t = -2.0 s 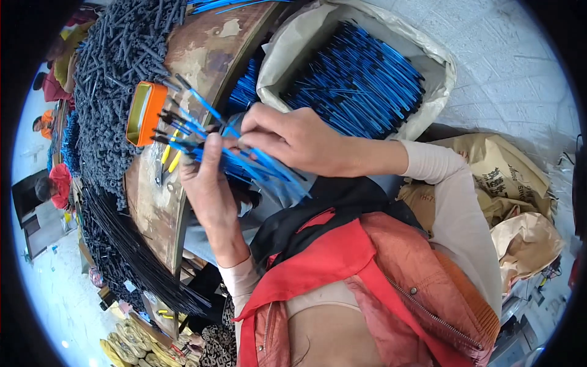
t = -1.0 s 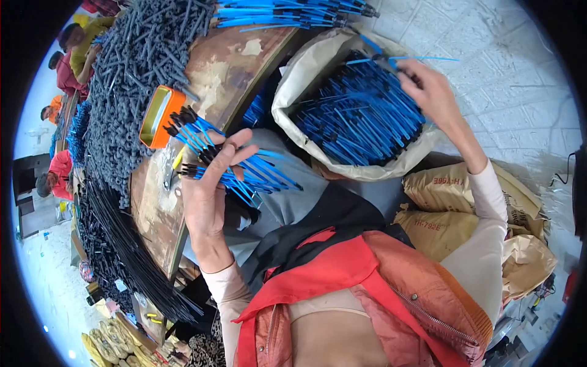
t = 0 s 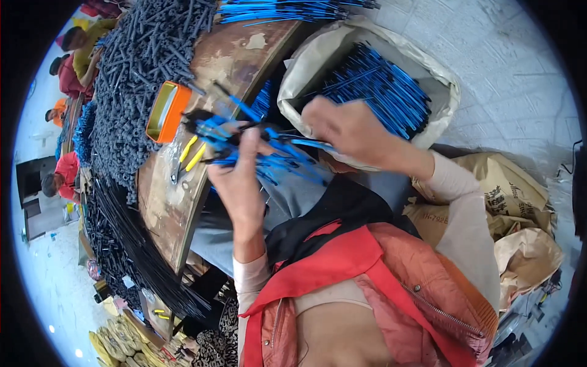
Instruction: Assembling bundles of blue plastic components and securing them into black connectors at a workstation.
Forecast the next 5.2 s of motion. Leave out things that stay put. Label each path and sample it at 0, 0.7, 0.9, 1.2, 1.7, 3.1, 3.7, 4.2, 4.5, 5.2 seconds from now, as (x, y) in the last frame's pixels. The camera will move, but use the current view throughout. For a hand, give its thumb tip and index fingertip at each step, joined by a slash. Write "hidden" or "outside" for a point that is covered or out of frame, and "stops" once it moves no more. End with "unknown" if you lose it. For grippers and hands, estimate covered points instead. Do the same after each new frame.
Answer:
bundle of blue ribs with black tips: (252, 151) (227, 153) (244, 132) (260, 123) (231, 201) (227, 197) (205, 240) (180, 221) (196, 223) (238, 236)
left hand: (250, 131)/(240, 123) (198, 135)/(198, 123) (228, 101)/(233, 93) (261, 102)/(255, 96) (184, 196)/(185, 180) (226, 184)/(210, 168) (205, 239)/(199, 236) (190, 221)/(180, 206) (186, 216)/(191, 203) (229, 224)/(228, 213)
right hand: (312, 122)/(314, 115) (396, 67)/(389, 59) (375, 79)/(365, 70) (306, 140)/(299, 139) (330, 177)/(324, 179) (292, 91)/(270, 79) (231, 232)/(225, 224) (169, 102)/(167, 99) (182, 88)/(179, 87) (211, 207)/(199, 207)

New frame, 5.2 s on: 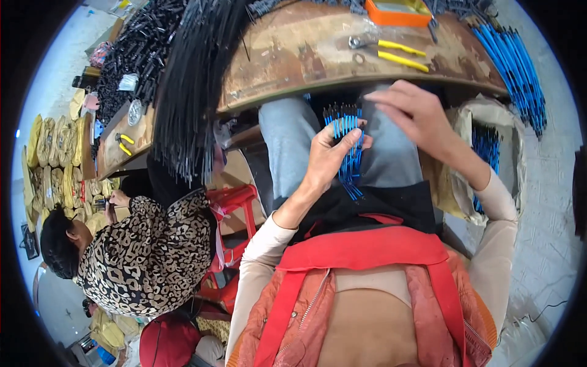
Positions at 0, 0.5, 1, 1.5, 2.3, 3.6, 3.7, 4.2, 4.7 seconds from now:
bundle of blue ribs with black tips: (347, 147) (349, 159) (352, 163) (352, 165) (352, 163) (356, 163) (355, 160) (339, 102) (337, 105)
thin metal wire: (365, 97) (362, 112) (366, 126) (367, 129) (365, 127) (353, 130) (351, 129) (351, 85) (335, 88)
left hand: (358, 130)/(361, 121) (361, 146)/(366, 139) (366, 149)/(370, 142) (367, 152)/(372, 146) (367, 151)/(372, 145) (369, 156)/(373, 147) (369, 154)/(373, 146) (353, 93)/(357, 81) (354, 98)/(361, 85)
right hand: (385, 102)/(374, 88) (383, 130)/(368, 115) (387, 139)/(372, 124) (392, 141)/(378, 128) (386, 138)/(376, 123) (379, 140)/(361, 123) (376, 136)/(359, 119) (399, 8)/(397, 5) (396, 4)/(394, 1)

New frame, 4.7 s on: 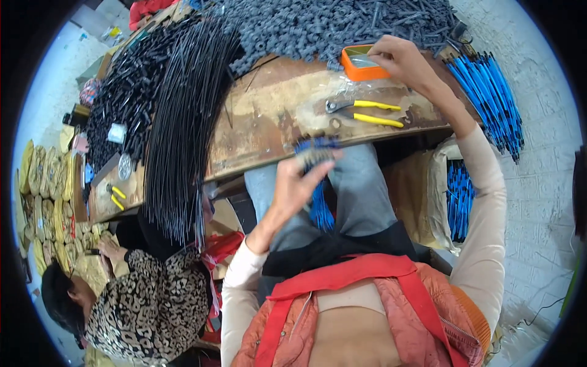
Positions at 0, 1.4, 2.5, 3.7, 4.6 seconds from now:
bundle of blue ribs with black tips: (318, 179) (302, 174) (310, 171) stops
thin metal wire: (316, 162) (302, 154) (305, 150) stops
thin metal wire: (369, 58) (321, 139) (321, 135) (317, 133) (309, 134)
left hand: (334, 171)/(340, 157) (317, 162)/(324, 154) (321, 160)/(327, 150) stops
right hand: (374, 61)/(372, 56) (359, 147)/(331, 135) (354, 146)/(330, 130) (342, 145)/(322, 128) (338, 142)/(315, 128)

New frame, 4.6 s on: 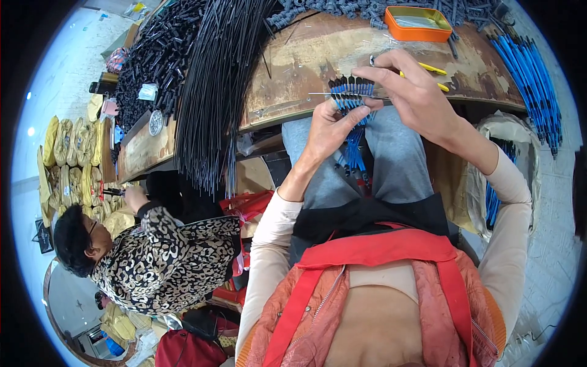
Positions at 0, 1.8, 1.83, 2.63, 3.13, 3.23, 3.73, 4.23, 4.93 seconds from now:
bundle of blue ribs with black tips: (353, 121) (362, 128) (361, 128) (341, 153) (338, 133) (339, 131) (323, 99) (337, 130) (341, 129)
thin metal wire: (349, 95) (362, 101) (360, 100) (313, 129) (341, 109) (345, 102) (310, 59) (328, 88) (345, 119)
thin metal wire: (356, 78) (350, 87) (346, 89) (307, 72) (328, 95) (333, 85) (306, 52) (322, 81) (337, 111)
left hand: (366, 110)/(373, 102) (374, 117)/(381, 108) (375, 117)/(382, 107) (354, 161)/(365, 143) (351, 123)/(355, 113) (353, 118)/(358, 106) (300, 111)/(293, 97) (343, 118)/(343, 82) (346, 120)/(347, 92)
right hand: (386, 91)/(363, 70) (404, 81)/(382, 68) (401, 82)/(379, 67) (372, 115)/(330, 118) (372, 118)/(359, 108) (378, 120)/(371, 103) (309, 78)/(304, 77) (329, 121)/(320, 115) (419, 24)/(417, 21)

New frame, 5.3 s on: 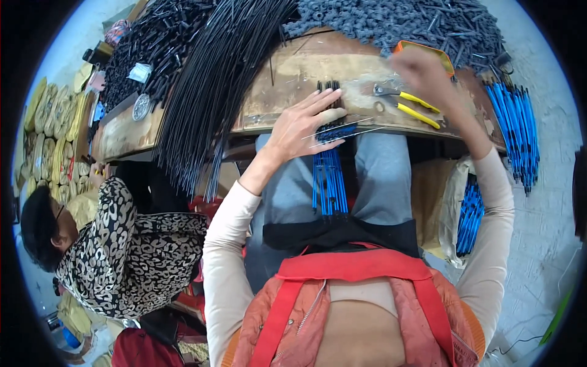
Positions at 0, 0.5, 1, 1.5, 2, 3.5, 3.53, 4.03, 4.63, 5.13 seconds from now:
bundle of blue ribs with black tips: (330, 151) (331, 152) (332, 151) (332, 150) (334, 150) (343, 140) (349, 130) (357, 130) (357, 149) (362, 143)
thin metal wire: (345, 137) (353, 141) (353, 142) (358, 139) (365, 142) hidden hidden hidden hidden (364, 103)
thin metal wire: (338, 128) (344, 133) (344, 133) (347, 130) (350, 131) hidden hidden hidden hidden (370, 103)
thin metal wire: hidden (348, 87) (345, 86) (340, 85) (332, 85) hidden hidden hidden hidden (352, 118)
left hand: (340, 139)/(344, 112) (327, 141)/(346, 110) (341, 139)/(346, 112) (345, 141)/(352, 106) (345, 151)/(358, 104) (347, 135)/(350, 96) (350, 134)/(351, 93) (359, 159)/(357, 145) (343, 173)/(350, 150) (381, 64)/(390, 53)
right hand: (398, 70)/(392, 64) (366, 94)/(354, 82) (362, 97)/(349, 82) (356, 90)/(348, 81) (349, 88)/(336, 77) (329, 118)/(325, 99) (332, 108)/(328, 90) (346, 126)/(339, 112) (348, 141)/(342, 127) (346, 134)/(341, 118)

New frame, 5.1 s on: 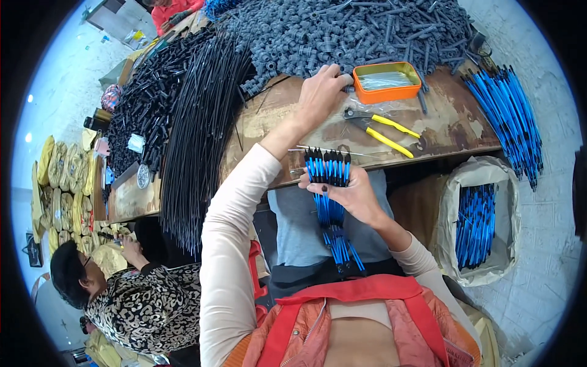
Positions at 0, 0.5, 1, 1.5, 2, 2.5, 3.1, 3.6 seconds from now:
bundle of blue ribs with black tips: (330, 193) (325, 173) (319, 179) stops
thin metal wire: (326, 152) (316, 125) (308, 130) stops
thin metal wire: (332, 150) (318, 116) (309, 120) stops
gray plastic connector: (345, 84) (282, 123) (270, 121) (271, 126) (276, 120) (284, 120) stops
left hand: (345, 95)/(351, 82) (284, 130)/(280, 115) (279, 129)/(278, 120) (268, 128)/(270, 112) (268, 124)/(271, 106) (276, 128)/(276, 109) (276, 128)/(280, 112) (289, 141)/(280, 117)
right hand: (312, 188)/(306, 172) (307, 167)/(303, 152) (302, 169)/(297, 154) (304, 169)/(299, 157) (303, 173)/(297, 159) (306, 171)/(301, 160) (307, 171)/(301, 158) (306, 167)/(300, 157)

